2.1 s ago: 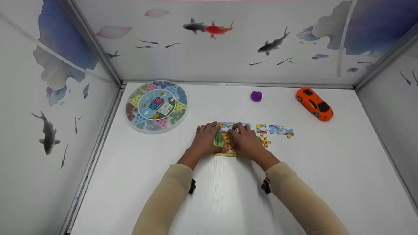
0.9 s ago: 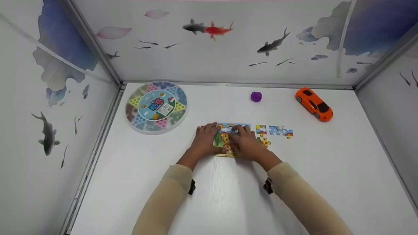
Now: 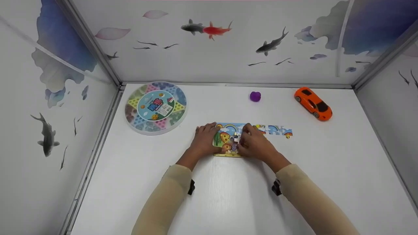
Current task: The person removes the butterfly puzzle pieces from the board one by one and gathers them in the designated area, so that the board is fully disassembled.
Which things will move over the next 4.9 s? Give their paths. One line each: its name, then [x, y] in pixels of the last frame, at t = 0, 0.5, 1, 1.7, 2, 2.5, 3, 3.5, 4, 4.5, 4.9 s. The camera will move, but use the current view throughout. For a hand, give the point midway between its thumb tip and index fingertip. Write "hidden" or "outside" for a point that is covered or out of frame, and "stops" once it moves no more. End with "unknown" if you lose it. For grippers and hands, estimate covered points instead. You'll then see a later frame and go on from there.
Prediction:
purple butterfly face puzzle piece: [238, 138] [251, 140] [267, 141] [275, 142] stops
right hand: [243, 145] [251, 146] [267, 146] [276, 148] [275, 147] [274, 148] [274, 148] [275, 147] [264, 145] [247, 143] [242, 142]

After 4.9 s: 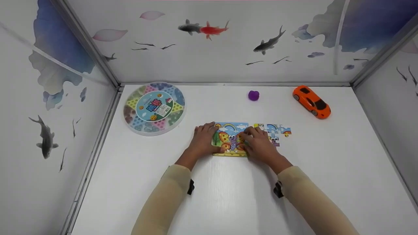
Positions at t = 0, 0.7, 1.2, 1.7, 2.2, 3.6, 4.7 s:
yellow wing edge puzzle piece: [241, 138] [241, 138] [241, 139] [241, 139] [242, 138] [248, 138] [265, 137]
right hand: [241, 141] [240, 139] [240, 140] [240, 141] [241, 141] [247, 140] [265, 140]

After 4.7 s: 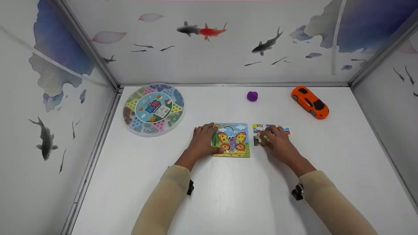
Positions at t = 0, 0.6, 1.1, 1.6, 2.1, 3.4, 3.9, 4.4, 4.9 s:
yellow wing edge puzzle piece: [264, 138] [275, 139] [283, 140] [287, 141] [287, 141] hidden [287, 142] stops
right hand: [264, 140] [275, 142] [283, 144] [287, 145] [286, 145] [268, 141] [249, 141] [230, 146] [223, 148]

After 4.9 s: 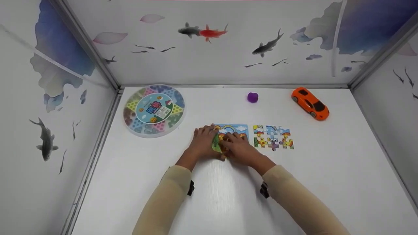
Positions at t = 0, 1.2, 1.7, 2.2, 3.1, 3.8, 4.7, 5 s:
green corner puzzle piece with orange wing: [218, 149] [217, 149] [218, 149] [218, 148] [217, 148] [226, 149] [257, 152] [260, 153]
right hand: [224, 149] [220, 151] [220, 150] [219, 150] [219, 152] [231, 147] [258, 155] [262, 159]

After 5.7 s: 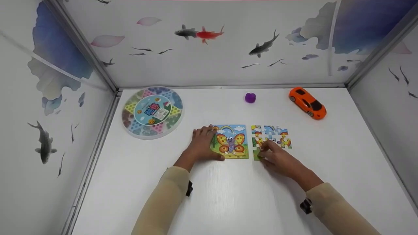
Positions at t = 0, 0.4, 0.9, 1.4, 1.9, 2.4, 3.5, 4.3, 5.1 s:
butterfly tail edge puzzle piece: [230, 153] [230, 153] [230, 153] [230, 153] [230, 153] [229, 152] [228, 151] [232, 150] [259, 152]
right hand: [261, 161] [260, 160] [248, 152] [232, 150] [229, 151] [230, 150] [230, 149] [234, 150] [260, 155]

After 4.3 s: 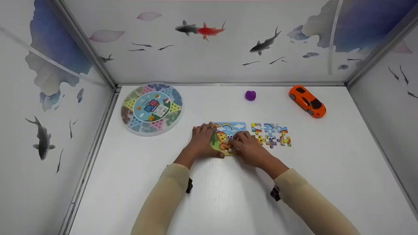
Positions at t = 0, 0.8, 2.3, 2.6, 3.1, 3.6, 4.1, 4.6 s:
butterfly tail edge puzzle piece: [232, 148] [259, 150] [271, 153] [271, 153] [274, 152] stops
right hand: [234, 147] [259, 153] [272, 156] [271, 156] [256, 151] [239, 147] stops

